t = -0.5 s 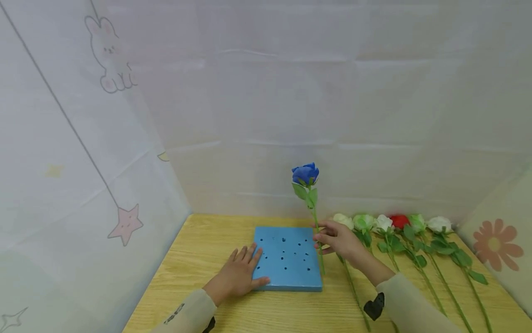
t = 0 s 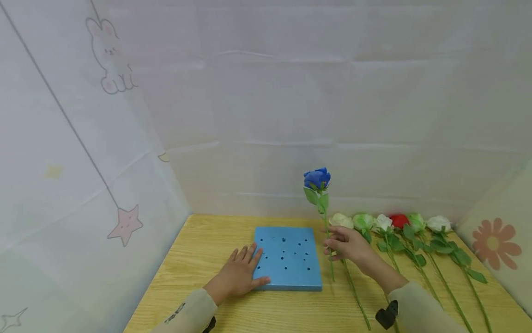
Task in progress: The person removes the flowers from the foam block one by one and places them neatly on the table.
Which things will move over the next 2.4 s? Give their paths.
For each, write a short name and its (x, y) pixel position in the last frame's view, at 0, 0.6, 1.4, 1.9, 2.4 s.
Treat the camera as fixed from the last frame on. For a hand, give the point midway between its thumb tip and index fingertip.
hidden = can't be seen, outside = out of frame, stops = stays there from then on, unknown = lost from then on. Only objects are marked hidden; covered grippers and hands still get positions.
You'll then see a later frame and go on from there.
blue artificial rose: (324, 217) (333, 232) (338, 249) (336, 256) (336, 257)
right hand: (317, 235) (325, 248) (330, 260) (328, 267) (327, 268)

